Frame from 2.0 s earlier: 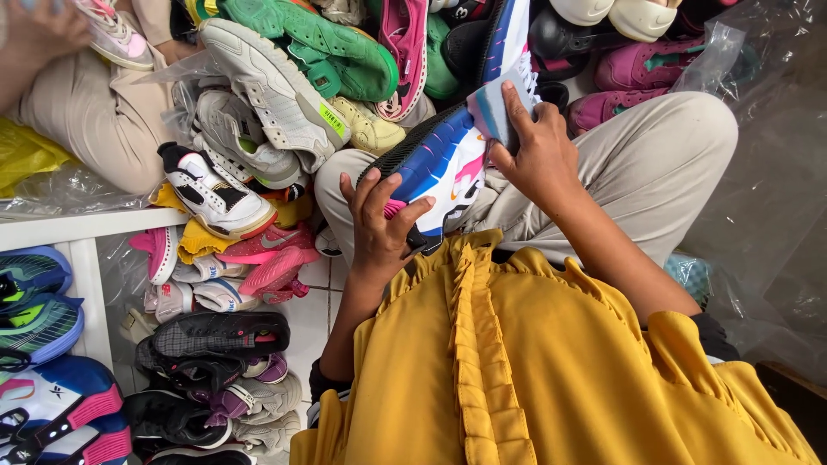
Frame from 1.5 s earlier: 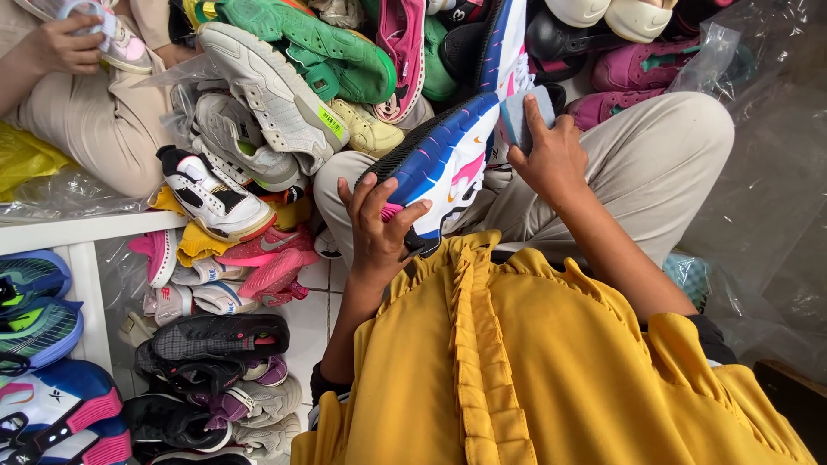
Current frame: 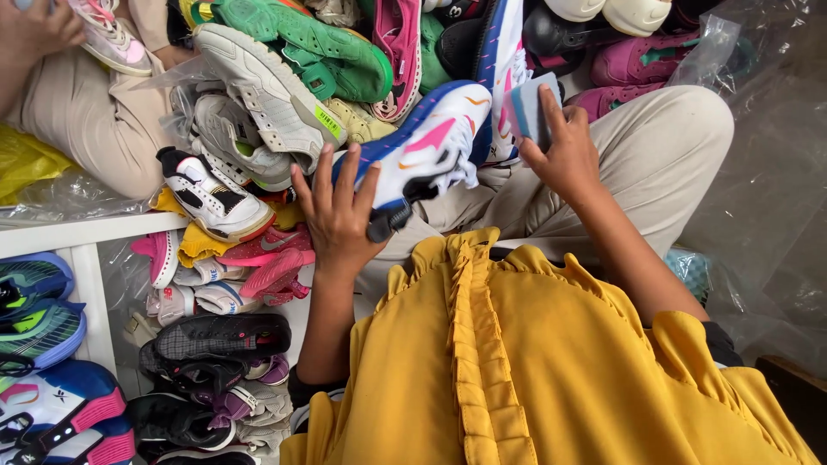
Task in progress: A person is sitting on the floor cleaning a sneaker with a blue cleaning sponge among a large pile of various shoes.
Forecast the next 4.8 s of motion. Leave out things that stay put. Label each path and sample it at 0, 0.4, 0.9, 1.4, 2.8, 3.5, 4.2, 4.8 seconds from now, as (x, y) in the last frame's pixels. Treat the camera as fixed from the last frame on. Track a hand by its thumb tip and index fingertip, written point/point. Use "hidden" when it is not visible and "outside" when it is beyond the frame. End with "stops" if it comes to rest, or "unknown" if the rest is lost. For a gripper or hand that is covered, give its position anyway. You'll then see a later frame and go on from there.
white, blue and pink sneaker: (416, 149) (458, 156) (473, 141) (462, 157) (462, 142) (445, 152) (448, 155) (454, 148)
blue and pink cleaning sponge: (532, 110) (558, 113) (448, 181) (537, 99) (439, 199) (482, 130) (499, 111) (533, 55)
left hand: (394, 202)/(381, 164) (421, 189)/(391, 166) (422, 184)/(407, 177) (423, 192)/(413, 187) (408, 179)/(402, 183) (384, 183)/(386, 181) (386, 182)/(397, 188) (379, 181)/(390, 180)
right hand: (522, 139)/(546, 84) (542, 152)/(585, 85) (458, 208)/(440, 170) (526, 133)/(544, 73) (462, 215)/(425, 189) (501, 167)/(483, 113) (499, 147)/(499, 91) (532, 85)/(550, 32)

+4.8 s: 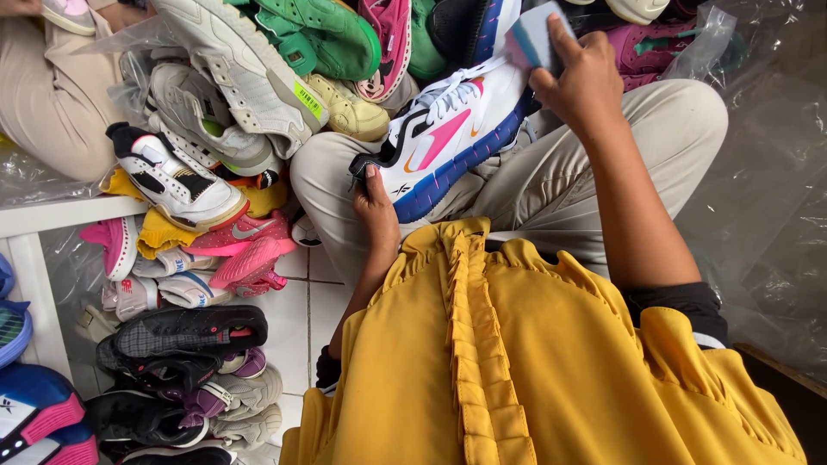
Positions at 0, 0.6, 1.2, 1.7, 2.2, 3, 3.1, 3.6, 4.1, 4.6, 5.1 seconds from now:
white, blue and pink sneaker: (448, 136) (440, 139) (452, 137) (453, 148) (475, 124) (462, 145) (462, 146) (474, 118) (448, 146) (445, 128) (446, 120)
blue and pink cleaning sponge: (539, 39) (484, 128) (542, 56) (577, 45) (581, 87) (542, 82) (551, 78) (423, 167) (536, 58) (544, 76) (538, 111)
left hand: (369, 169)/(379, 168) (373, 168)/(389, 174) (377, 170)/(389, 171) (383, 184)/(387, 184) (438, 184)/(449, 185) (429, 205)/(445, 203) (432, 207)/(446, 205) (413, 220)/(428, 207) (407, 212)/(417, 200) (390, 210)/(399, 187) (408, 193)/(389, 168)
right hand: (536, 71)/(558, 14) (502, 140)/(469, 98) (544, 75)/(527, 27) (577, 86)/(600, 9) (555, 128)/(632, 58) (528, 119)/(564, 60) (536, 110)/(573, 56) (422, 211)/(418, 142) (524, 90)/(556, 33) (531, 96)/(565, 51) (527, 139)/(552, 96)

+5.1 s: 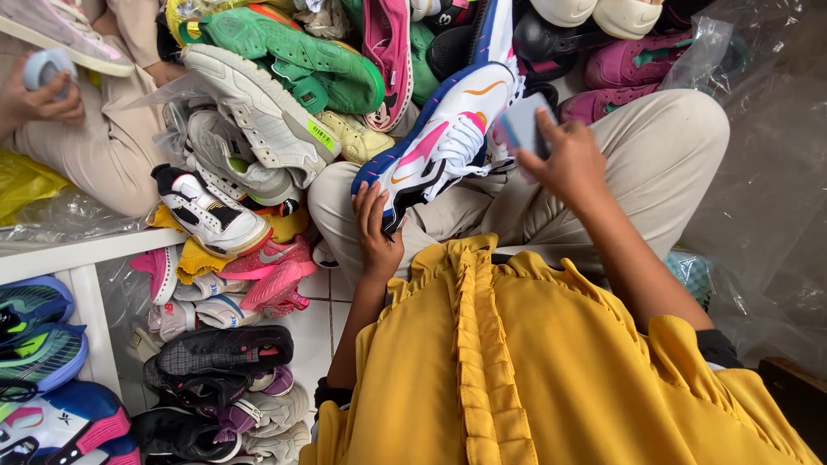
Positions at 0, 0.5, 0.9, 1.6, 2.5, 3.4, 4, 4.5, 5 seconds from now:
white, blue and pink sneaker: (437, 145) (429, 147) (431, 146) (429, 146) (430, 142) (428, 142) (418, 148) (404, 152) (434, 143)
blue and pink cleaning sponge: (527, 129) (511, 111) (515, 130) (537, 84) (549, 97) (495, 158) (455, 144) (425, 148) (377, 200)
left hand: (406, 214)/(386, 191) (406, 213)/(384, 191) (404, 213)/(382, 190) (398, 210)/(381, 191) (388, 209)/(369, 183) (378, 197)/(358, 171) (377, 197)/(357, 172) (379, 198)/(355, 174) (385, 201)/(358, 173)
right hand: (519, 157)/(540, 114) (492, 140)/(522, 88) (504, 158)/(523, 109) (543, 119)/(532, 72) (542, 130)/(550, 79) (492, 181)/(500, 135) (449, 178)/(461, 124) (421, 183)/(422, 126) (385, 232)/(372, 180)

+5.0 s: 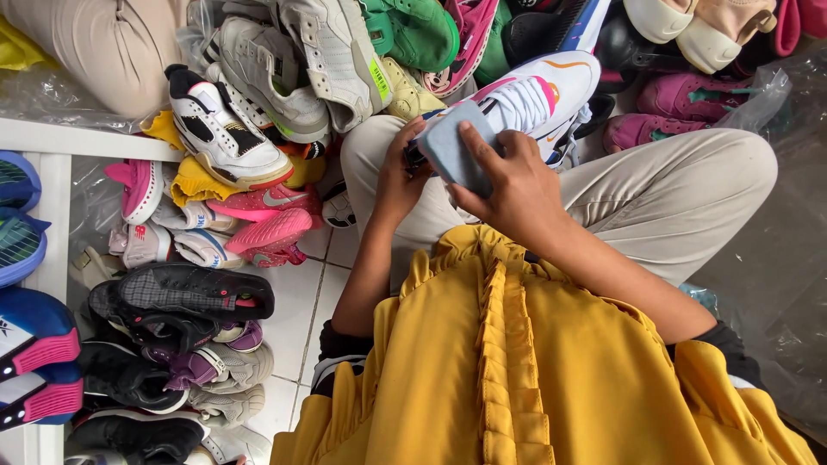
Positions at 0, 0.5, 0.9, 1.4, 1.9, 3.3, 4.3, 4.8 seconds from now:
white, blue and pink sneaker: (510, 111) (505, 115) (508, 110) (509, 127) (523, 220) (505, 209) (527, 217) (540, 221)
blue and pink cleaning sponge: (459, 149) (442, 150) (450, 149) (586, 134) (635, 193) (578, 216) (589, 204) (583, 174)
left hand: (437, 161)/(422, 122) (434, 163)/(423, 125) (444, 168)/(421, 124) (450, 175)/(427, 136) (478, 236)/(431, 201) (514, 206)/(494, 161) (569, 220)/(542, 177) (575, 226)/(485, 182)
right hand: (455, 186)/(463, 125) (446, 186)/(438, 131) (456, 185)/(447, 135) (580, 146)/(616, 119) (623, 214)/(667, 174) (556, 262)/(619, 196) (560, 244)/(612, 182) (565, 208)/(599, 159)

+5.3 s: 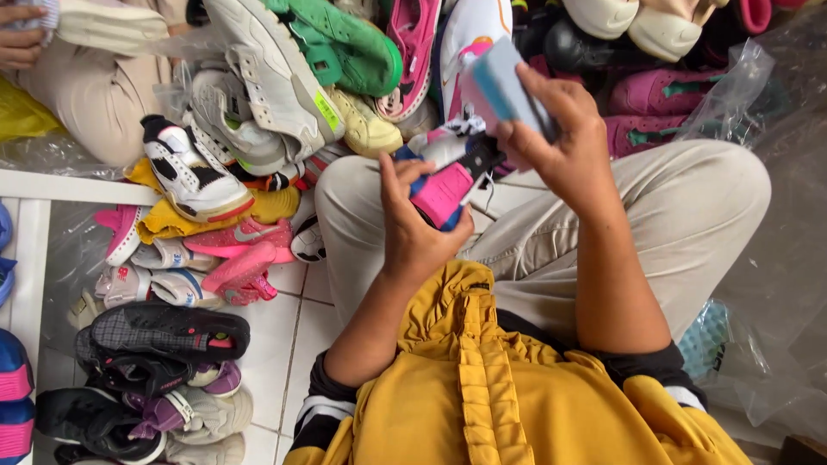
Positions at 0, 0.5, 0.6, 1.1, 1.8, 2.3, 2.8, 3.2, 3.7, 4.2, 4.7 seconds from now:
white, blue and pink sneaker: (452, 171) (368, 175) (364, 171) (378, 167) (355, 173) (367, 174) (391, 172) (372, 181) (365, 181) (380, 173) (375, 185)
blue and pink cleaning sponge: (505, 98) (403, 166) (404, 157) (440, 133) (394, 163) (439, 144) (367, 212) (430, 158) (462, 143) (388, 218) (447, 152)
left hand: (465, 198)/(384, 160) (411, 193)/(316, 143) (390, 186)/(304, 143) (357, 187)/(276, 149) (325, 182)/(275, 153) (314, 200)/(276, 171) (332, 208)/(297, 177) (318, 212)/(306, 197) (307, 224)/(303, 205) (330, 231)/(308, 210) (331, 234)/(306, 210)
right hand: (510, 126)/(524, 70) (407, 209)/(416, 140) (406, 195)/(415, 128) (447, 166)/(451, 107) (408, 194)/(387, 152) (439, 177)/(444, 120) (374, 247)/(373, 197) (437, 192)/(434, 136) (445, 156)/(483, 105) (374, 254)/(409, 190) (446, 167)/(473, 117)

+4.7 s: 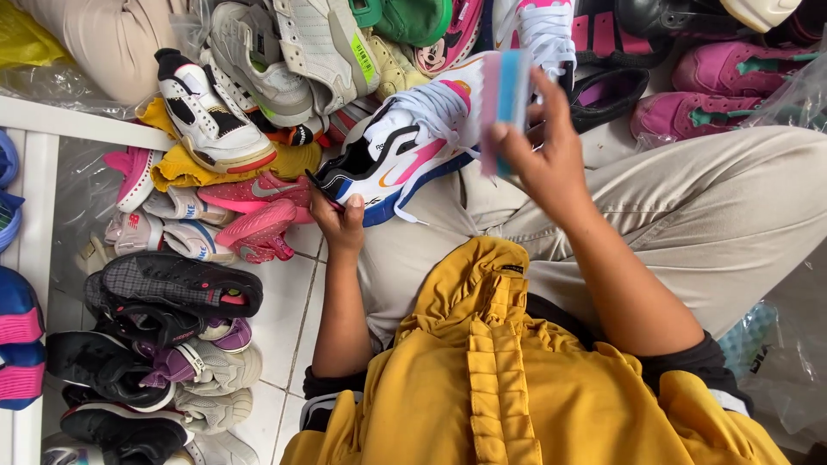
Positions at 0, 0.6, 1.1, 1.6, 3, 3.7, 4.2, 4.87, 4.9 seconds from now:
white, blue and pink sneaker: (407, 145) (419, 133) (424, 142) (429, 169) (471, 168) (448, 189) (464, 169) (433, 165) (432, 166)
blue and pink cleaning sponge: (501, 111) (401, 214) (499, 160) (505, 96) (448, 231) (475, 162) (421, 262) (492, 124) (491, 124)
left hand: (357, 195)/(331, 166) (369, 198)/(330, 168) (394, 225)/(348, 178) (406, 234)/(383, 214) (422, 246)/(426, 248) (428, 246)/(433, 240) (413, 248)/(378, 280) (411, 238)/(368, 203) (412, 237)/(369, 202)
right hand: (499, 128)/(536, 71) (397, 259)/(420, 186) (507, 195)/(479, 150) (494, 138)/(521, 69) (458, 291)/(444, 227) (473, 217)/(469, 159) (437, 306)/(411, 245) (483, 169)/(499, 106) (482, 172)/(497, 109)

